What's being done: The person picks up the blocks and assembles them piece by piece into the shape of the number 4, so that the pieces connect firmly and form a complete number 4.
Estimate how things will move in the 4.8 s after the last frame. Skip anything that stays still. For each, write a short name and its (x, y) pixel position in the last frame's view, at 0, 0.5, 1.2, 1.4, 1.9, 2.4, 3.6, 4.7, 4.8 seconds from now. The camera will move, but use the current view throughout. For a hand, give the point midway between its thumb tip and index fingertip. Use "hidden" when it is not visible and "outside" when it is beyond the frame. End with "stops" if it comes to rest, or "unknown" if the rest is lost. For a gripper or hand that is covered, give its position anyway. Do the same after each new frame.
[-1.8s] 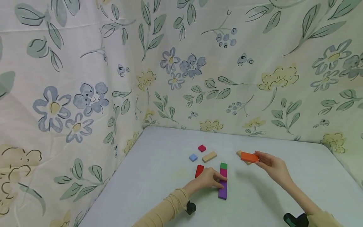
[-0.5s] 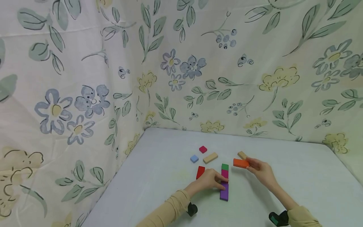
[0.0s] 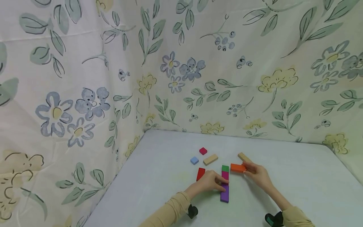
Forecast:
right hand: (244, 169) (243, 171) (242, 172) (242, 172) (242, 172) (242, 173) (248, 170) (251, 168) (251, 166)

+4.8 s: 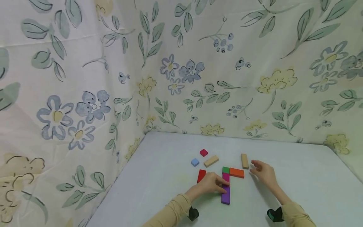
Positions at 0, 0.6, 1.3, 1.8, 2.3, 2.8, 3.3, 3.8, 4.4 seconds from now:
natural wood rectangular block: (245, 161) (245, 161) (245, 161) (251, 156) (257, 148) (254, 139) (244, 138) (235, 139) (228, 145)
right hand: (252, 167) (248, 163) (247, 163) (254, 158) (259, 148) (257, 139) (247, 138) (238, 139) (231, 147)

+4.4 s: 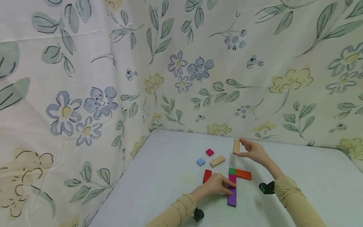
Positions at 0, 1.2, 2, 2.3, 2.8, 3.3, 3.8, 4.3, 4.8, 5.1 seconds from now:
natural wood rectangular block: (237, 146) (232, 160) stops
right hand: (239, 148) (234, 161) (234, 163) (234, 163) (234, 164) (234, 164) (234, 164) (234, 162) (238, 159) (242, 154)

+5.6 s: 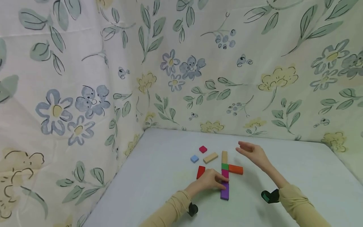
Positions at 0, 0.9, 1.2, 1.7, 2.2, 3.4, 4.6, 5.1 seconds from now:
left hand: (228, 186) (228, 186) (228, 186) (228, 186) (228, 186) (228, 187) (223, 177) (205, 169)
right hand: (239, 146) (233, 154) (231, 160) (228, 167) (227, 170) (227, 174) stops

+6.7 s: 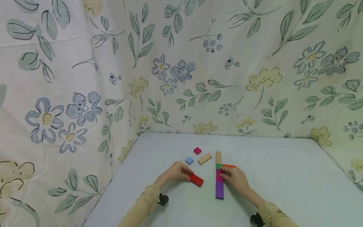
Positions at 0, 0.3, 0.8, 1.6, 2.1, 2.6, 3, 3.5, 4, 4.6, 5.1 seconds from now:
red rectangular block: (196, 180) (197, 176) (200, 164) (205, 160) (206, 166) stops
left hand: (192, 178) (192, 174) (195, 163) (200, 161) (201, 166) (203, 166) stops

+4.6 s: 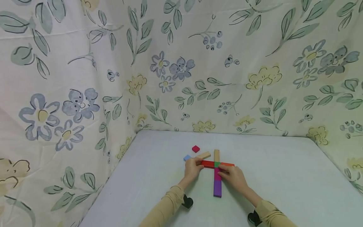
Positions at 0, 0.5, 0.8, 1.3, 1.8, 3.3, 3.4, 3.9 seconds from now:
left hand: (203, 164) (203, 164) (203, 164) (203, 164) (200, 157) (187, 159) stops

